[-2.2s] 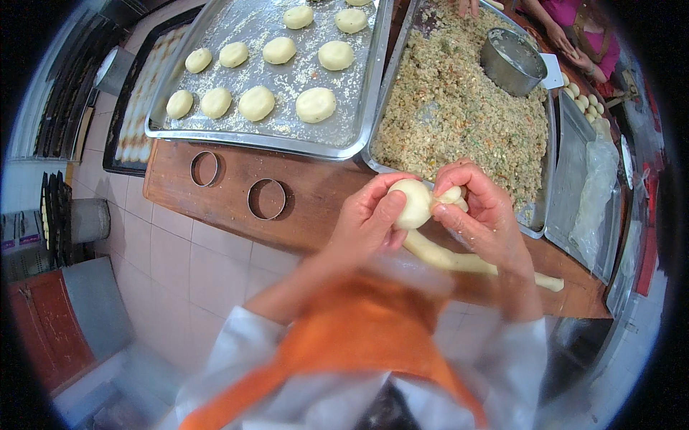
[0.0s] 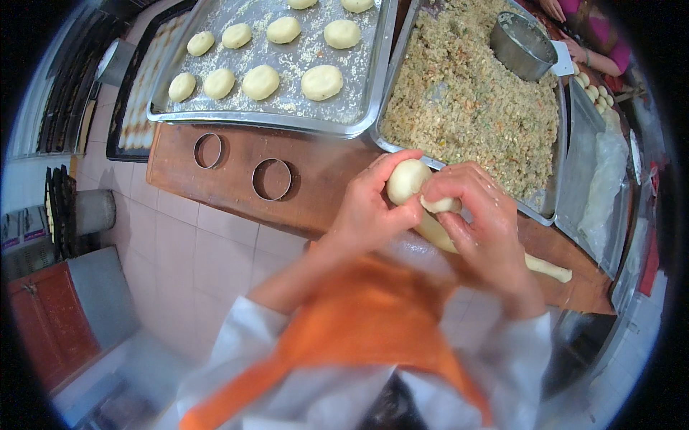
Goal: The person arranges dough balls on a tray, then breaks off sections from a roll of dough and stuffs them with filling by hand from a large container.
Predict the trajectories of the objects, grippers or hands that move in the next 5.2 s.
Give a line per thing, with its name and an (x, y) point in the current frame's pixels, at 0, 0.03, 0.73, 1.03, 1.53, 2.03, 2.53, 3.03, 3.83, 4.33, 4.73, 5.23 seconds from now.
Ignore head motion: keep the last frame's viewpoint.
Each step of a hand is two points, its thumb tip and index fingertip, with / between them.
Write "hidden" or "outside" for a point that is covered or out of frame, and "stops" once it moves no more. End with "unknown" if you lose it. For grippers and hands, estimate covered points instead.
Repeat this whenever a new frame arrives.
round filled dough ball: (408, 181) (405, 180) (346, 185) (346, 185) (359, 215) (261, 4) stops
small dough scrap: (439, 203) (437, 201) (496, 204) (494, 203) (488, 198) (469, 181) (455, 175) (396, 217) hidden hidden hidden hidden
long dough roll: (530, 262) (530, 262) (530, 262) (530, 262) (530, 262) (530, 262) (530, 262) (530, 262) (500, 248) (513, 254) (519, 257) (506, 253)
dough piece for a stuffed bun: hidden hidden hidden hidden hidden hidden hidden hidden (422, 219) (444, 226) hidden hidden
left hand: (417, 196)/(417, 154) (414, 195)/(415, 154) (360, 230)/(354, 173) (361, 228)/(356, 177) (359, 225)/(357, 197) outside (298, 40)/(298, 27) (391, 215)/(399, 195) (420, 222)/(424, 205) (453, 224)/(456, 214) (381, 205)/(392, 179) (395, 218)/(396, 174)
right hand: (438, 209)/(436, 189) (436, 208)/(435, 188) (489, 207)/(496, 190) (484, 207)/(493, 190) (472, 199)/(481, 186) (455, 185)/(463, 177) (448, 184)/(460, 156) (454, 216)/(452, 204) (429, 238)/(432, 212) (440, 244)/(438, 228) (460, 237)/(469, 210) (441, 119)/(434, 100)

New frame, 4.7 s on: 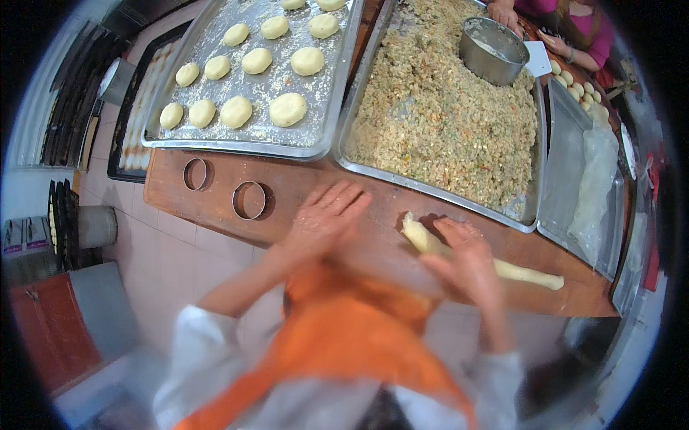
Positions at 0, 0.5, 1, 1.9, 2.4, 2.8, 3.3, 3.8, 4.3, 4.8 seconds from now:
dough piece for a stuffed bun: hidden hidden hidden (351, 214) (397, 121) (426, 132) (435, 126) (431, 139) (445, 136) (431, 143)
small portion of filling: hidden hidden (408, 114) (442, 121) (444, 133) (438, 139) (445, 128) (439, 134) (434, 139) (428, 144)
left hand: (355, 222)/(363, 197) (367, 234)/(367, 191) (370, 237)/(368, 192) (350, 212)/(359, 194) (379, 95)/(409, 92) (418, 116)/(433, 108) (416, 87)/(437, 87) (422, 104)/(432, 115) (438, 119)/(444, 102) (414, 113)/(437, 118)
right hand: (432, 251)/(441, 223) (408, 135)/(401, 116) (412, 112)/(410, 114) (444, 115)/(437, 116) (459, 122)/(449, 103) (440, 150)/(442, 119) (445, 149)/(453, 123) (433, 157)/(439, 138) (445, 148)/(443, 139) (427, 133)/(430, 109)

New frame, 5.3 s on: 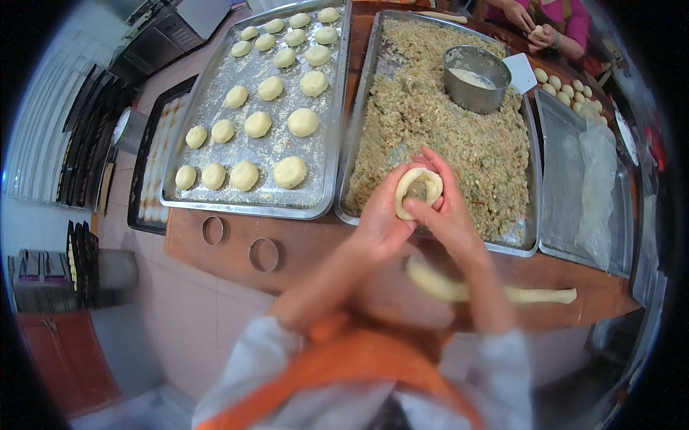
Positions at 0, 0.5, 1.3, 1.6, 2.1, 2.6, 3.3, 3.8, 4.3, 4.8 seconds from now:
dough piece for a stuffed bun: (418, 192) (434, 210) (406, 242) (403, 238) (402, 258) (409, 260) (413, 263) (427, 276) (417, 274) (409, 267)
small portion of filling: (417, 191) (434, 215) hidden hidden hidden hidden hidden hidden hidden hidden
left hand: (401, 165)/(425, 168) (425, 199)/(441, 196) (399, 231)/(408, 216) (389, 242)/(406, 219) (382, 248)/(404, 228) (389, 259)/(409, 237) (401, 270)/(411, 241) (407, 279)/(421, 248) (411, 284)/(411, 239) (401, 278)/(410, 245)
right hand: (407, 202)/(425, 151) (413, 235)/(437, 177) (385, 252)/(399, 210) (393, 245)/(402, 215) (382, 253)/(395, 233) (381, 260)/(380, 237) (405, 271)/(384, 249) (406, 291)/(378, 238) (444, 277)/(390, 255) (429, 246)/(389, 242)

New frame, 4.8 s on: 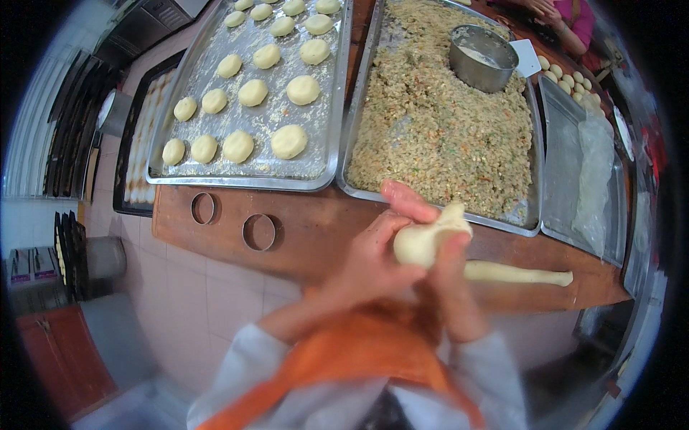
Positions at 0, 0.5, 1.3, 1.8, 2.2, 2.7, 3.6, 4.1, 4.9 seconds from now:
dough piece for a stuffed bun: (422, 243) (414, 247) (408, 243) (395, 251) (387, 228) (383, 226) (377, 231) (375, 224) (376, 225)
small dough scrap: hidden hidden hidden hidden hidden (424, 226) (416, 237) (416, 215) (415, 229)
left hand: (412, 255)/(420, 220) (406, 260)/(409, 227) (407, 268)/(404, 224) (393, 267)/(398, 230) (380, 235)/(388, 203) (370, 228)/(385, 196) (361, 209)/(391, 208) (356, 210)/(380, 193) (367, 208)/(381, 197)
right hand: (446, 220)/(401, 216) (433, 227)/(386, 228) (414, 221)/(389, 224) (412, 223)/(379, 239) (393, 215)/(384, 194) (412, 235)/(408, 214) (400, 248)/(401, 227) (405, 238)/(405, 220) (407, 243)/(401, 220)

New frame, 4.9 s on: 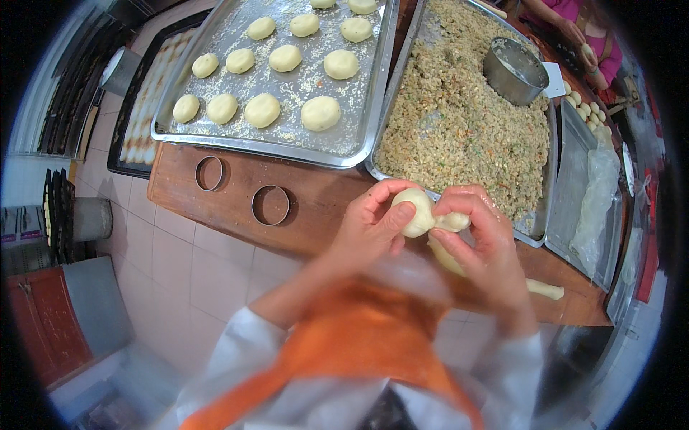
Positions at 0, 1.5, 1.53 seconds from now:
dough piece for a stuffed bun: (412, 212) (344, 210) (345, 212)
small dough scrap: (453, 221) (485, 225) (483, 227)
left hand: (406, 194)/(416, 185) (338, 233)/(348, 208) (339, 236)/(348, 209)
right hand: (441, 234)/(442, 211) (472, 225)/(480, 213) (471, 225)/(479, 214)

